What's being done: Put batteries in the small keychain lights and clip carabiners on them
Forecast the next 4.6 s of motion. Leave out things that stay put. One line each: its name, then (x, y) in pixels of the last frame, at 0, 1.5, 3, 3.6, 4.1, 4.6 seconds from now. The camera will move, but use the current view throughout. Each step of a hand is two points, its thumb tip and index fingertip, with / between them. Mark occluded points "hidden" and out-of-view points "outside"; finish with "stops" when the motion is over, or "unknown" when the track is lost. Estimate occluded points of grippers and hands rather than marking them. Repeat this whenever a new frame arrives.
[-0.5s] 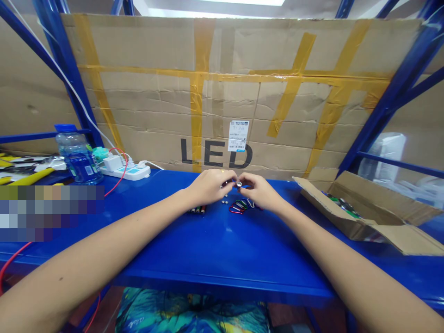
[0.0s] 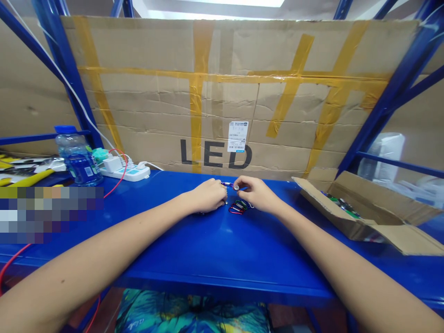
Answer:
red keychain light: (239, 187) (239, 187) (218, 168) (222, 179) (226, 183) (230, 186)
silver end cap with ring: (226, 203) hidden hidden (234, 180) (234, 184) (234, 186)
left hand: (224, 201)/(220, 204) (223, 197)/(221, 199) (220, 165)/(225, 158) (233, 184)/(236, 182) (231, 185)/(232, 187) (230, 184)/(230, 191)
right hand: (242, 193)/(236, 191) (240, 193)/(233, 192) (227, 192)/(225, 194) (237, 180)/(237, 181) (234, 184)/(236, 187) (233, 185)/(236, 188)

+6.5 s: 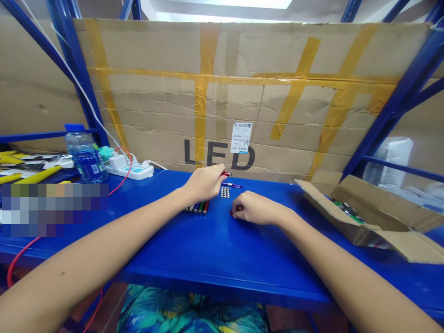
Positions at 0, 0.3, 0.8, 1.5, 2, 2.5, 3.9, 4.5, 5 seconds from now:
red keychain light: (226, 174) (225, 171) (231, 186) (231, 182) (231, 183) (226, 180) (236, 183) stops
red carabiner: (234, 214) (232, 209) (243, 194) (239, 186) (241, 182) (238, 180) (250, 187) stops
left hand: (224, 176)/(224, 176) (226, 176)/(229, 174) (236, 190)/(237, 192) (228, 184)/(231, 187) (235, 186)/(234, 183) (231, 182)/(230, 181) (209, 148)/(227, 164) (210, 148)/(230, 161) (212, 149)/(231, 159)
right hand: (239, 216)/(236, 220) (237, 210)/(238, 213) (238, 190)/(242, 194) (236, 188)/(238, 193) (241, 181)/(234, 184) (242, 180)/(235, 183) (237, 185)/(240, 194) stops

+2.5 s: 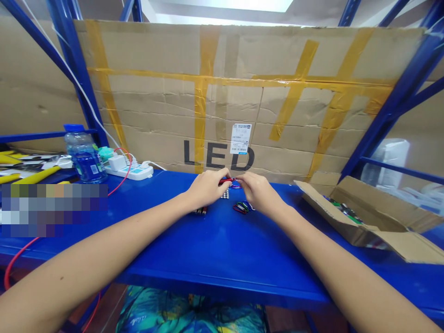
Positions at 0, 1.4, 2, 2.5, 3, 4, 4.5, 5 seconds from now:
red keychain light: (226, 180) (236, 184) (235, 184) (237, 182) (236, 183) (240, 181) stops
red carabiner: (237, 180) (249, 188) (249, 187) (249, 187) (248, 187) (251, 184) stops
left hand: (230, 182)/(230, 182) (209, 149)/(227, 165) (210, 149)/(230, 161) (212, 150)/(231, 160) (215, 153)/(231, 164) stops
right hand: (242, 181)/(235, 184) (237, 185)/(240, 194) (237, 186)/(241, 195) (238, 184)/(242, 194) (238, 186)/(241, 195) (242, 183)/(244, 191) stops

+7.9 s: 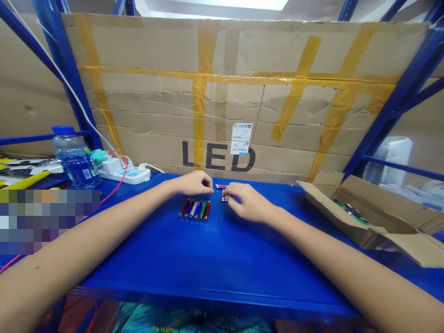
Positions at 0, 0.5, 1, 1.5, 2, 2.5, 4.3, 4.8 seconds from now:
red keychain light: (207, 210) (208, 211) (231, 212) (246, 194) (244, 197) (239, 202) (235, 198) (236, 197)
left hand: (212, 191)/(211, 193) (208, 199)/(210, 202) (217, 204)/(215, 208) (220, 196)/(224, 201) (219, 202)/(223, 204) (216, 200)/(218, 202) (214, 198)/(214, 205) (213, 195)/(211, 198)
right hand: (230, 198)/(221, 199) (212, 216)/(206, 215) (234, 217)/(231, 212) (249, 200)/(244, 199) (245, 205)/(241, 206) (239, 209)/(236, 209) (237, 205)/(232, 205) (236, 204)/(233, 204)

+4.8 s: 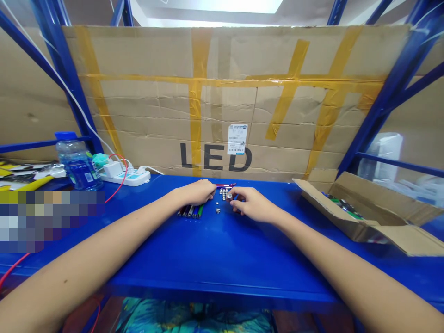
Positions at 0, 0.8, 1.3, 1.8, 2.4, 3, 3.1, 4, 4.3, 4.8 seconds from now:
red keychain light: (232, 196) (231, 196) (234, 193) (233, 195) (233, 196) (230, 194) (230, 193) (231, 187) (221, 190) (227, 193)
silver end cap with ring: (218, 210) (218, 210) (218, 210) (218, 210) (218, 210) (218, 210) (218, 210) (227, 187) (230, 189) (233, 193)
left hand: (211, 195)/(209, 198) (229, 191)/(232, 194) (223, 190)/(227, 190) (215, 202)/(215, 207) (227, 192)/(230, 193) (224, 187)/(227, 187) (221, 183)/(225, 182) (226, 190)/(229, 190) (229, 193)/(229, 192) (230, 196)/(232, 196)
right hand: (232, 203)/(230, 203) (230, 203)/(225, 201) (233, 200)/(229, 198) (235, 203)/(228, 201) (233, 202)/(227, 202) (227, 202)/(224, 196) (226, 203)/(224, 199) (231, 186)/(232, 188) (232, 190)/(233, 194) (236, 194)/(238, 203)

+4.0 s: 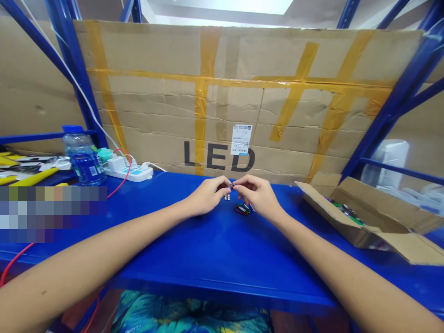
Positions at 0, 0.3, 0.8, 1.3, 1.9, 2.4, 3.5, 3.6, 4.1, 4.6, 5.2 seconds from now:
red keychain light: (234, 187) (224, 189) (230, 192) (232, 194) (232, 193) (231, 195) (229, 186) (226, 185) (222, 189) (225, 199) (223, 193)
red carabiner: (241, 211) (241, 211) (241, 211) (241, 211) (241, 211) (241, 211) (241, 211) (241, 211) (235, 213) (241, 206) (235, 195)
silver end cap with ring: (230, 186) (233, 189) (236, 192) (236, 195) (236, 193) (237, 195) (233, 186) (231, 186) (227, 191) (230, 201) (229, 195)
left hand: (229, 189)/(232, 190) (232, 192)/(231, 191) (232, 195)/(234, 195) (232, 193)/(230, 199) (232, 192)/(231, 198) (234, 197)/(234, 196) (227, 188)/(227, 189) (224, 187)/(225, 186) (227, 193)/(230, 191) (227, 201)/(238, 203) (226, 195)/(225, 198)
right hand: (234, 186)/(235, 187) (235, 189)/(236, 194) (239, 194)/(240, 203) (235, 197)/(244, 207) (237, 194)/(242, 203) (236, 196)/(244, 205) (238, 189)/(243, 200) (239, 201)/(244, 208) (239, 217)/(240, 218) (239, 205)/(240, 205) (233, 191)/(231, 193)

